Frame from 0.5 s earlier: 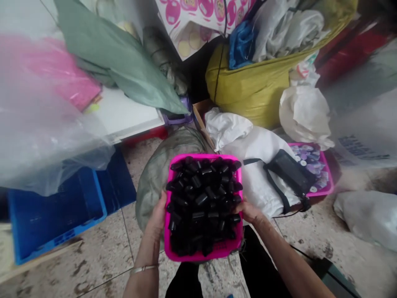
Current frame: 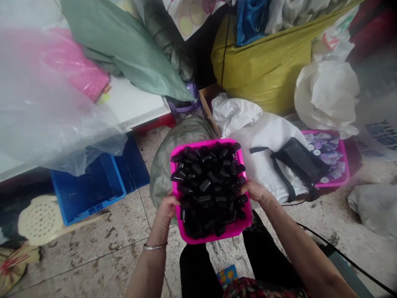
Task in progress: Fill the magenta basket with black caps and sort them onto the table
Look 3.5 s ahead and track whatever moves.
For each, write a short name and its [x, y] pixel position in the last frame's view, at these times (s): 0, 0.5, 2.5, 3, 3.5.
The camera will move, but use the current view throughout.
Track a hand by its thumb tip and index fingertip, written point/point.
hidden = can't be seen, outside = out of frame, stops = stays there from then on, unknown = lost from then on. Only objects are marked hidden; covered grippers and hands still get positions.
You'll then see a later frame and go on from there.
magenta basket of black caps: [210, 190] [184, 210] hidden [181, 212] [182, 212]
left hand: [178, 202]/[183, 189] [164, 245]/[168, 226] unknown
right hand: [239, 190]/[239, 188] [216, 199]/[212, 194] [203, 183]/[204, 180] [192, 176]/[191, 173] [189, 181]/[189, 178]

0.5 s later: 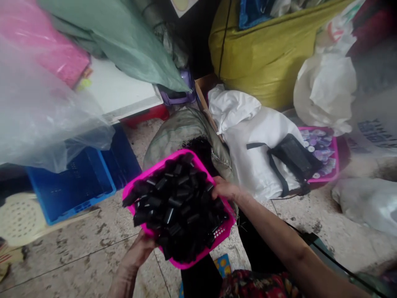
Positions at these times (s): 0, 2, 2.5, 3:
right hand: [213, 197]/[209, 191] [198, 179]/[199, 175] [187, 172]/[186, 168] [184, 177]/[184, 174]

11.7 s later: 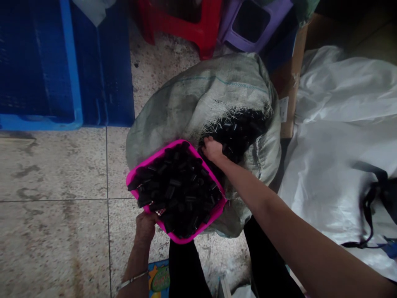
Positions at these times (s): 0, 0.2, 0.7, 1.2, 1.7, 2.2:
handful of black caps: hidden hidden [213, 147] [226, 139] [220, 144] [225, 149]
right hand: [204, 147]/[204, 143] [206, 150]/[203, 145] [209, 152]/[208, 146] [223, 143]/[222, 140] [215, 148]/[216, 145] [225, 139]/[225, 143]

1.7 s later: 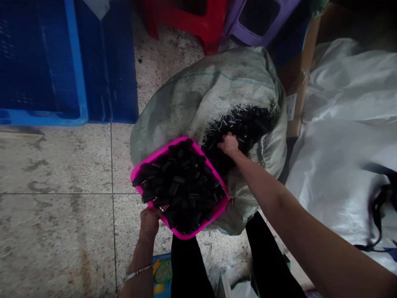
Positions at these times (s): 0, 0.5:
handful of black caps: [223, 142] [229, 147]
right hand: [219, 146]/[220, 143] [229, 137]/[229, 141]

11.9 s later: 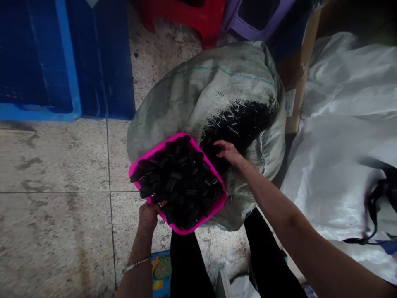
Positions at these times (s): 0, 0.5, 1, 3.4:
handful of black caps: [216, 150] [213, 155] [215, 161] hidden
right hand: [217, 155]/[213, 146] [213, 163]/[210, 149] [212, 168]/[213, 159] [218, 162]/[214, 157]

